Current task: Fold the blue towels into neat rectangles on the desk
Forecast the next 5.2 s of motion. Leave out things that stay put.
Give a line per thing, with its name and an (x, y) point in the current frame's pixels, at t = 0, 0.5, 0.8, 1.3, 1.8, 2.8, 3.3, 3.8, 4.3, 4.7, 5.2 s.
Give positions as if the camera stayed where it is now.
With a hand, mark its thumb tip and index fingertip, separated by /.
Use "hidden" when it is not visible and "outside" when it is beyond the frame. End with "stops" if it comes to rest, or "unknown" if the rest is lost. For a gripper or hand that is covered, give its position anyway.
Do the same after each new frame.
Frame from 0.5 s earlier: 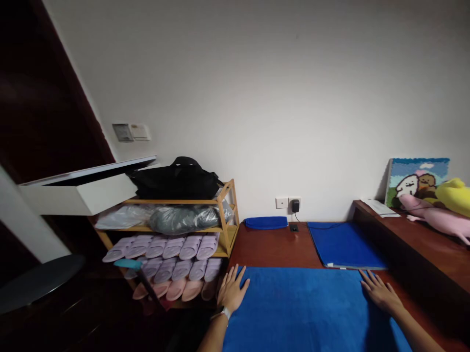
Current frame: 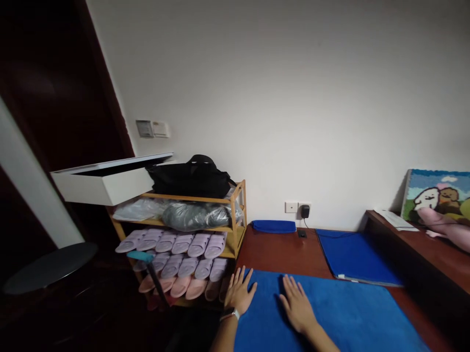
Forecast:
left hand: (254, 283)/(251, 268) (254, 283)/(251, 268) (254, 281)/(251, 267) (252, 279)/(249, 265) (254, 281)/(251, 267) (266, 316)/(267, 295) (265, 314)/(266, 294) (259, 305)/(261, 290) (247, 279)/(245, 267) stops
right hand: (279, 295)/(281, 278) (271, 288)/(272, 272) (326, 291)/(327, 277) (378, 296)/(378, 284) (380, 298)/(379, 287) (290, 322)/(292, 299) (408, 346)/(406, 327) outside/(405, 335) (403, 333)/(398, 319) (298, 295)/(297, 279) (378, 297)/(378, 286)

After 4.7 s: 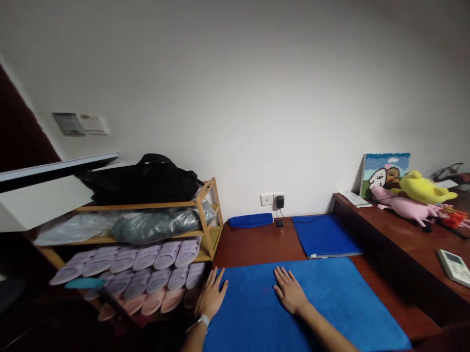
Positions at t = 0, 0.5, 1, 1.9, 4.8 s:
left hand: (224, 280)/(223, 268) (223, 279)/(221, 268) (224, 281)/(223, 269) (224, 281)/(223, 269) (375, 346)/(381, 339)
right hand: (275, 285)/(275, 269) (344, 269)/(344, 259) (347, 268)/(346, 261) (298, 279)/(297, 266) (350, 263)/(344, 258)

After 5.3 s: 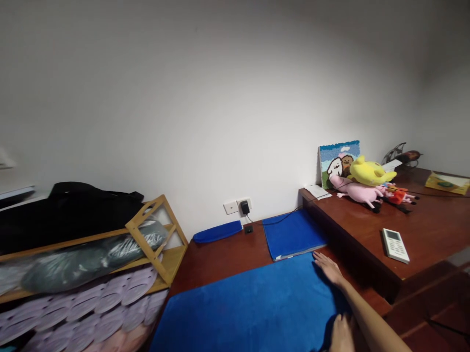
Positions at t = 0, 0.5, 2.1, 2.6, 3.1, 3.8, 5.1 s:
blue microfiber towel: (253, 309) (254, 316) (223, 333) (209, 342) outside outside outside
right hand: (314, 260)/(311, 256) (312, 254)/(312, 256) (174, 313)/(170, 311) (167, 311)/(163, 315) (175, 308)/(176, 306) (235, 293)/(240, 291) outside

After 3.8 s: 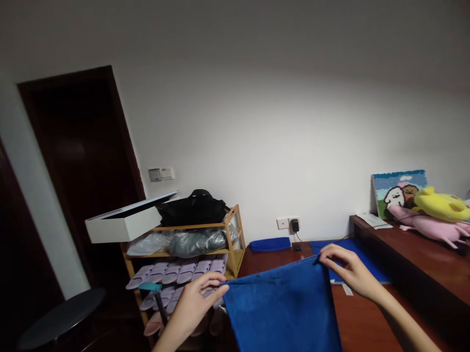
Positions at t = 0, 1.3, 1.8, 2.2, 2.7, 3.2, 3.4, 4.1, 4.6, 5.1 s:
blue microfiber towel: (283, 315) (298, 329) (297, 321) (288, 313) (285, 299) (287, 308) (281, 314) (291, 329) (289, 320) (289, 320)
left hand: (229, 284)/(224, 282) (240, 297)/(239, 298) (241, 282)/(241, 282) (263, 265)/(262, 270) (261, 267)/(265, 266) (273, 322)/(274, 302) (277, 351)/(272, 328) (293, 344)/(288, 321) (315, 300)/(314, 289) (271, 297)/(266, 286)
right hand: (323, 259)/(321, 264) (366, 306)/(356, 304) (356, 299)/(349, 299) (311, 267)/(310, 271) (310, 272)/(304, 266) (303, 351)/(302, 328) (310, 323)/(301, 306) (317, 302)/(315, 289) stops

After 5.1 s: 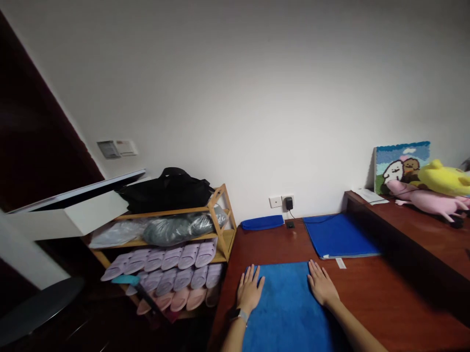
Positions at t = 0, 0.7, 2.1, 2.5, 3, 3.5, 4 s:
left hand: (263, 278)/(258, 266) (276, 273)/(272, 262) (313, 288)/(310, 271) (260, 292)/(252, 278) (263, 294)/(251, 279) (304, 298)/(299, 278) (270, 301)/(261, 285)
right hand: (308, 275)/(308, 262) (308, 273)/(308, 260) (309, 272)/(308, 260) (308, 272)/(308, 260) (313, 293)/(314, 278) stops

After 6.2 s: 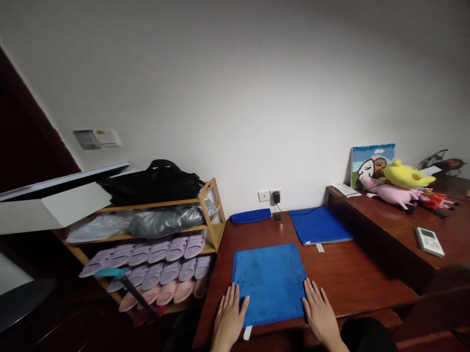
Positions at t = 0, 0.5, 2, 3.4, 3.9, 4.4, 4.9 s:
left hand: (247, 299)/(239, 284) (299, 296)/(295, 278) (296, 281)/(291, 266) (257, 276)/(255, 261) (267, 273)/(261, 261) (247, 274)/(241, 263) (246, 276)/(241, 263)
right hand: (302, 299)/(302, 282) (302, 299)/(300, 283) (296, 280)/(297, 266) (293, 268)/(294, 256) (293, 268)/(295, 256) (293, 265)/(294, 254) (289, 256)/(291, 246)

